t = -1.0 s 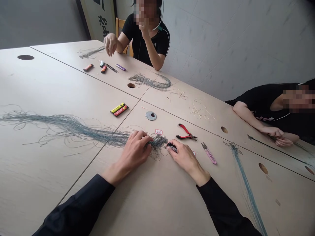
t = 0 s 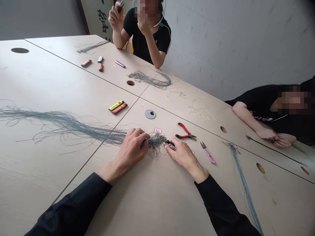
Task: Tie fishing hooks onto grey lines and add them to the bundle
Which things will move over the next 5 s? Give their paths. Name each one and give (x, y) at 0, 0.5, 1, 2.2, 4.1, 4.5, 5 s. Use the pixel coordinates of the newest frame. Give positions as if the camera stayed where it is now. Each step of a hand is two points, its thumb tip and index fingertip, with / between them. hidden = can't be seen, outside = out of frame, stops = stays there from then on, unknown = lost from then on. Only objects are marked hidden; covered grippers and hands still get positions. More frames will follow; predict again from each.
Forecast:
white lighter with black top: (170, 145) (175, 143) (177, 142) (192, 150) (189, 184) (183, 159) (168, 140)
grey line with fishing hook: hidden hidden hidden (176, 149) (118, 178) (98, 172) (98, 172)
right hand: (166, 146)/(166, 146) (170, 144)/(173, 148) (172, 144)/(175, 147) (184, 150)/(184, 152) (179, 184)/(188, 193) (176, 158)/(172, 158) (165, 141)/(162, 141)

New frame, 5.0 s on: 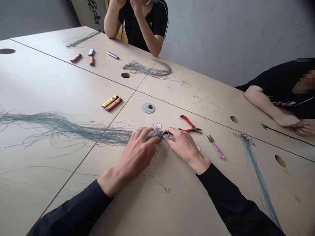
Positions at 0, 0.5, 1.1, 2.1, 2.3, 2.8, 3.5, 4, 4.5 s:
white lighter with black top: (169, 136) (172, 131) (171, 130) (174, 131) (175, 131) (177, 134) (171, 134) (178, 134) (176, 134)
left hand: (153, 144)/(160, 140) (154, 144)/(162, 139) (155, 144)/(161, 140) (154, 144)/(161, 140) (153, 143)/(161, 140) (154, 142)/(161, 139) (163, 134)/(165, 136) (164, 138)/(169, 136) (165, 137)/(167, 140)
right hand: (165, 136)/(162, 136) (166, 133)/(169, 139) (169, 135)/(170, 137) (171, 137)/(170, 136) (172, 137)/(172, 137) (173, 138)/(169, 139) (167, 138)/(166, 134) (172, 137)/(175, 137) (171, 137)/(172, 137)

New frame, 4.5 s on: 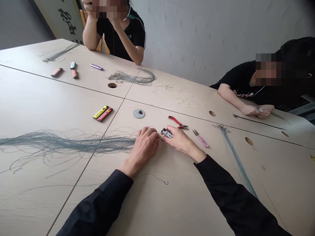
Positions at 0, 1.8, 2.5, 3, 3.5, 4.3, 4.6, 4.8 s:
grey line with fishing hook: hidden hidden hidden (297, 193) outside (261, 182) (257, 185) (262, 193)
left hand: (158, 138)/(160, 140) (153, 136)/(155, 137) (140, 155)/(139, 160) (121, 143)/(118, 148) (91, 138)/(87, 141) (237, 126)/(228, 139) (235, 130)/(224, 136) (235, 132)/(224, 138)

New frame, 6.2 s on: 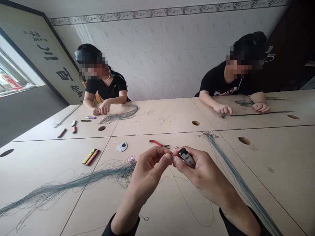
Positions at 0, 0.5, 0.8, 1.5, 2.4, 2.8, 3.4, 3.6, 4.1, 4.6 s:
white lighter with black top: hidden (178, 152) (165, 170) (167, 172) stops
pink thread snips: (177, 148) (177, 148) (177, 148) (179, 151) (182, 148) (178, 155) (178, 152) (178, 153) (174, 147) (173, 148)
grey line with fishing hook: (205, 226) (201, 220) (186, 215) (184, 216) (184, 220) (185, 221) (184, 221) (184, 221) (183, 218) (181, 217)
left hand: (172, 152)/(174, 157) (158, 144)/(159, 152) (148, 144)/(146, 149) (158, 146)/(156, 154) (163, 148)/(161, 156) (166, 150)/(165, 158) (165, 148)/(164, 157) (165, 148)/(166, 158) (163, 146)/(162, 156) (163, 145)/(163, 157)
right hand: (172, 155)/(174, 164) (173, 150)/(174, 150) (164, 169)/(160, 171) (171, 156)/(167, 156) (173, 148)/(169, 149) (167, 153)/(167, 163) (168, 152)/(166, 159) (168, 152)/(166, 160) (174, 145)/(168, 159) (172, 148)/(164, 157)

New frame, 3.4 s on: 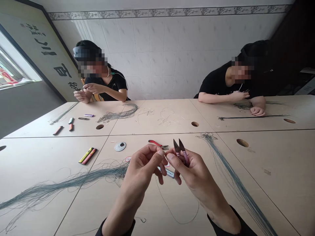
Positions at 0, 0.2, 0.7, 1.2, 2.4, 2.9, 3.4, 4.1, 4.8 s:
pink thread snips: (182, 153) (182, 154) (177, 147) (176, 148) (180, 152) (180, 153) (180, 154) (179, 154) (177, 156)
left hand: (165, 148)/(164, 158) (166, 149)/(166, 158) (163, 147)/(162, 157) (163, 146)/(163, 158) (171, 153)/(168, 160) (173, 154)/(170, 160) (170, 156)/(169, 161) (170, 157)/(170, 162) (170, 161)/(169, 166)
right hand: (168, 153)/(165, 160) (169, 152)/(166, 161) (174, 146)/(168, 160) (172, 148)/(164, 157) (169, 152)/(173, 164) (170, 151)/(173, 165) (170, 154)/(175, 167) (169, 155)/(171, 165) (169, 157)/(174, 167)

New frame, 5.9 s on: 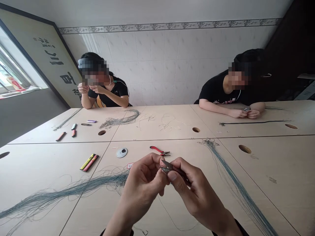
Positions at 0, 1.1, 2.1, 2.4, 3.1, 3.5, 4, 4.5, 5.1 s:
pink thread snips: (175, 171) (176, 173) (175, 174) (175, 174) (175, 175) (183, 165) (184, 168) (183, 170) (174, 175)
grey line with fishing hook: (171, 220) (171, 218) (171, 221) (171, 221) (172, 220) (181, 225) (183, 221) (183, 221) (180, 227)
left hand: (173, 167)/(168, 171) (173, 168)/(167, 171) (169, 174)/(164, 175) (172, 174)/(165, 174) (172, 174)/(164, 173) (167, 170)/(164, 174) (166, 175)/(170, 177) (168, 175)/(171, 179) (168, 175)/(165, 178)
right hand: (167, 173)/(168, 182) (165, 177)/(171, 186) (167, 176)/(167, 185) (167, 177)/(171, 188) (166, 176)/(171, 189) (179, 165)/(179, 178) (170, 169)/(172, 175) (172, 170)/(175, 179) (170, 180)/(169, 186)

